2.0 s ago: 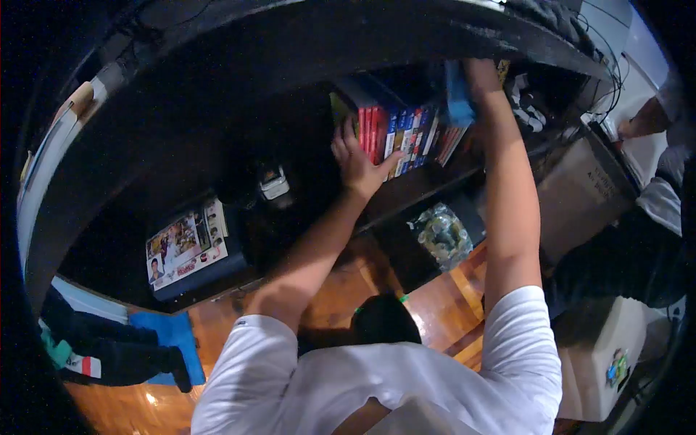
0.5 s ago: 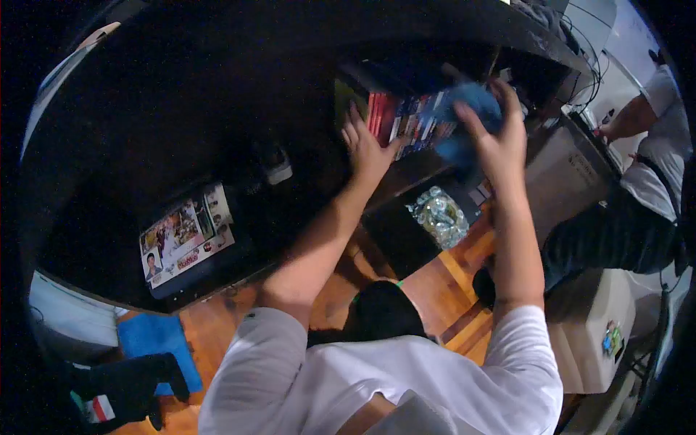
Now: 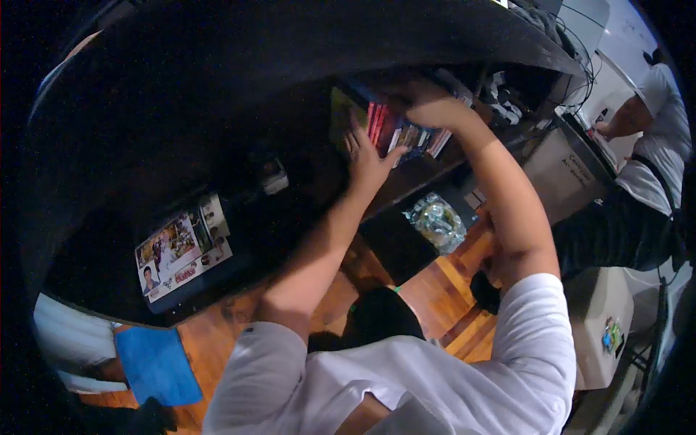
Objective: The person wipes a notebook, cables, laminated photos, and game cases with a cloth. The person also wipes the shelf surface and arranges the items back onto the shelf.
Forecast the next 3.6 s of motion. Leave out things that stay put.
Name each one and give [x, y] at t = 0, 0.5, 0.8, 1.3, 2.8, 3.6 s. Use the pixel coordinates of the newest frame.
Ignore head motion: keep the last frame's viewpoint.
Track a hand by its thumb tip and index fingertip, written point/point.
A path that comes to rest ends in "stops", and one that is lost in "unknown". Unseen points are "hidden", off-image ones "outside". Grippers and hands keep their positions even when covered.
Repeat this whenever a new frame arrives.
blue cleaning cloth: [432, 114] [409, 107] [438, 144] [427, 122] [452, 127] [456, 216]
left hand: [406, 150]/[351, 113] [403, 148]/[354, 116] [403, 149]/[353, 116] [403, 148]/[353, 116] [404, 147]/[351, 114] [401, 148]/[398, 96]
right hand: [391, 105]/[380, 89] [379, 82]/[378, 71] [427, 111]/[416, 96] [397, 83]/[393, 69] [432, 85]/[422, 68] [488, 204]/[478, 190]

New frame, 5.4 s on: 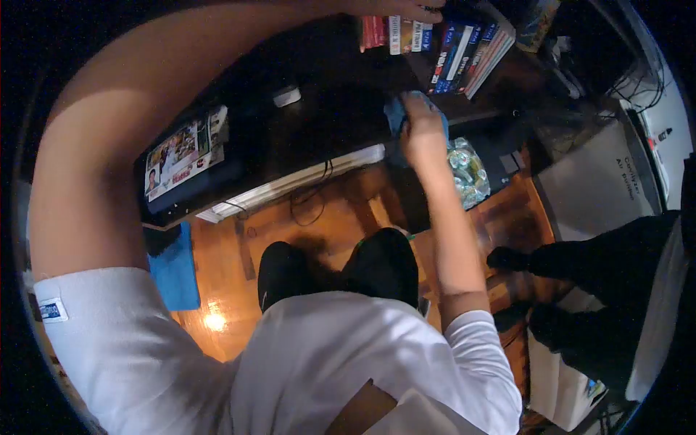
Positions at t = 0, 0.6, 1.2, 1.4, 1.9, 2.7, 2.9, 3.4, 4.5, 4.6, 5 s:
blue cleaning cloth: hidden [413, 96] [404, 177] [430, 167] [420, 157] [408, 152] [444, 115] [431, 111] [450, 100] [445, 103] [442, 109]
red and green game cases: hidden [384, 52] [377, 41] [376, 39] [325, 80] stops

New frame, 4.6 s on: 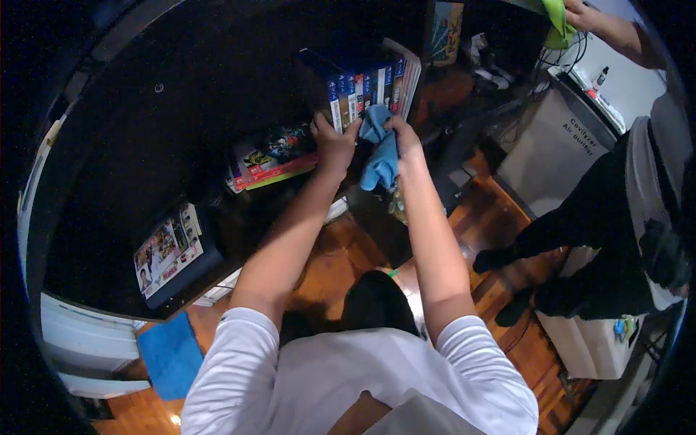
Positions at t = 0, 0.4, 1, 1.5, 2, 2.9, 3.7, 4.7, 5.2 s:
blue cleaning cloth: [380, 149] [380, 154] [374, 146] [377, 155] [389, 140] [390, 150] [375, 158] [376, 164] [398, 170]
left hand: [353, 123]/[326, 111] [358, 124]/[316, 112] [358, 126]/[318, 111] [357, 122]/[324, 111] [351, 118]/[325, 109] [355, 118]/[330, 109] [358, 124]/[321, 114] [356, 117]/[348, 102] [357, 108]/[348, 106]
right hand: [387, 117]/[377, 114] [392, 122]/[385, 120] [386, 121]/[412, 102] [392, 127]/[386, 123] [408, 114]/[399, 109] [406, 127]/[399, 122] [375, 129]/[374, 131] [351, 145]/[351, 132] [394, 150]/[395, 138]

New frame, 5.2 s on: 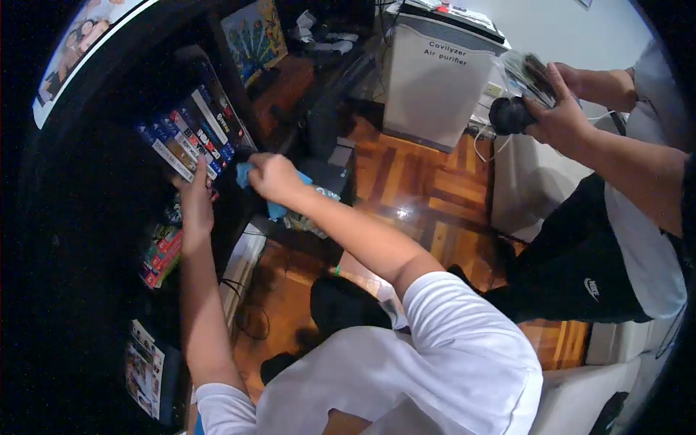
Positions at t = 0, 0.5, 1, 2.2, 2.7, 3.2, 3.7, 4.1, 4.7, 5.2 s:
blue cleaning cloth: [266, 190] [244, 216] [247, 197] [233, 208] [225, 238] [220, 236] [218, 231] [222, 235] [250, 292] [170, 263]
red and green game cases: [163, 248] [163, 248] [171, 241] [165, 181] [161, 192] [166, 192] [166, 185] [166, 185] [177, 196] [177, 196]
row of blue game cases: [194, 136] [208, 150] [200, 147] [205, 155] [210, 158] stops
small black container: hidden hidden hidden [154, 278] [155, 271] [156, 263] [165, 242] [178, 215] hidden hidden
left hand: [202, 160]/[198, 161] [200, 204]/[187, 190] [160, 282]/[156, 237] [190, 193]/[159, 190] [153, 272]/[135, 264] [167, 274]/[142, 250] [186, 252]/[144, 246] [202, 229]/[159, 226] [233, 274]/[229, 260] [183, 249]/[152, 237]
right hand: [252, 176]/[250, 164] [190, 214]/[175, 187] [192, 200]/[176, 180] [207, 175]/[214, 173] [192, 220]/[173, 210] [186, 216]/[173, 208] [178, 216]/[182, 209] [183, 216]/[194, 213] [252, 271]/[246, 269] [525, 242]/[515, 243]

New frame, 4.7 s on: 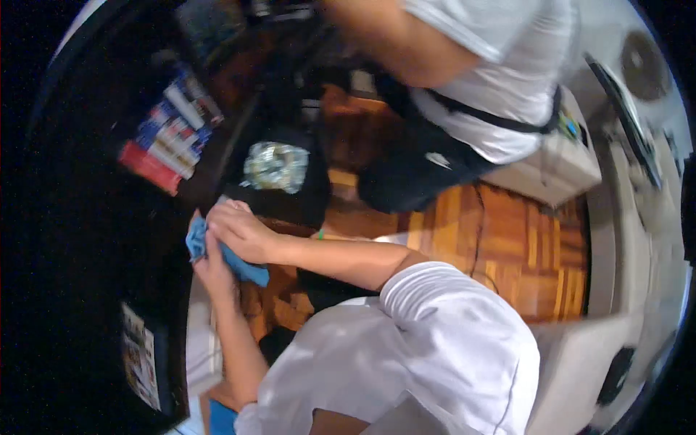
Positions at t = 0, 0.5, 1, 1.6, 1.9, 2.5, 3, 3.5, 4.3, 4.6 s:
blue cleaning cloth: [221, 250] [147, 234] [153, 239] [149, 251] stops
colorful plastic-wrapped packets: [570, 128] [570, 128] [570, 128] [570, 128] [566, 115] [580, 143] [364, 229] [153, 381] [116, 377] [125, 388]
left hand: [203, 233]/[201, 222] [159, 219]/[128, 211] [144, 239]/[124, 237] [130, 276]/[119, 291] [172, 318]/[159, 333] [432, 209]/[413, 193] [376, 270]/[373, 254] [187, 421]/[178, 406] [115, 388]/[119, 384] [112, 369]/[135, 404]
right hand: [219, 225]/[214, 224] [506, 182]/[495, 183] [556, 181]/[550, 176] [579, 131]/[569, 140] [567, 120]/[575, 139] [586, 160]/[582, 154] [414, 238]/[406, 196] [113, 335]/[113, 325] [147, 351]/[141, 331] [177, 324]/[168, 302]

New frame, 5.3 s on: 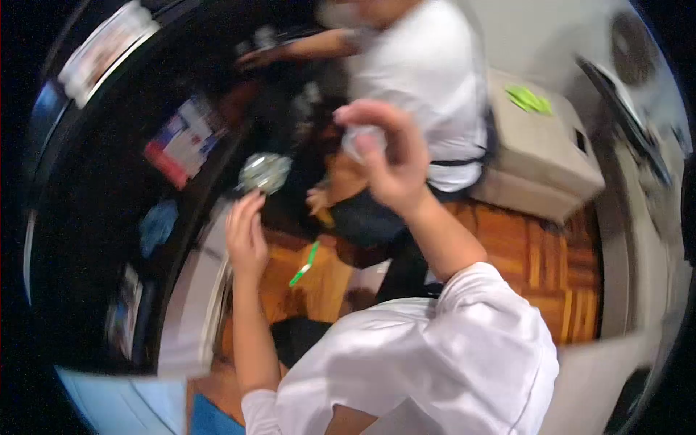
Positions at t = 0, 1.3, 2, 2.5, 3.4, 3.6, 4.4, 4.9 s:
blue cleaning cloth: [158, 226] [158, 226] [158, 226] [158, 226] [158, 226] [158, 226] [144, 241] [173, 202]
white phone with black screen: [581, 141] [563, 138] [306, 341] [209, 314] [121, 264] [122, 284] [128, 284] [128, 284]
left hand: [252, 215]/[256, 199] [384, 182]/[373, 163] [237, 395]/[239, 380] [238, 364]/[243, 346] [109, 295]/[93, 283] [129, 311]/[107, 292] [154, 283]/[147, 274] [153, 235]/[137, 223]
right hand: [362, 137]/[364, 108] [577, 158]/[574, 150] [306, 362]/[281, 344] [197, 309]/[193, 294] [117, 277]/[118, 275] [122, 291]/[123, 288] [155, 245]/[150, 242] [175, 215]/[178, 205]

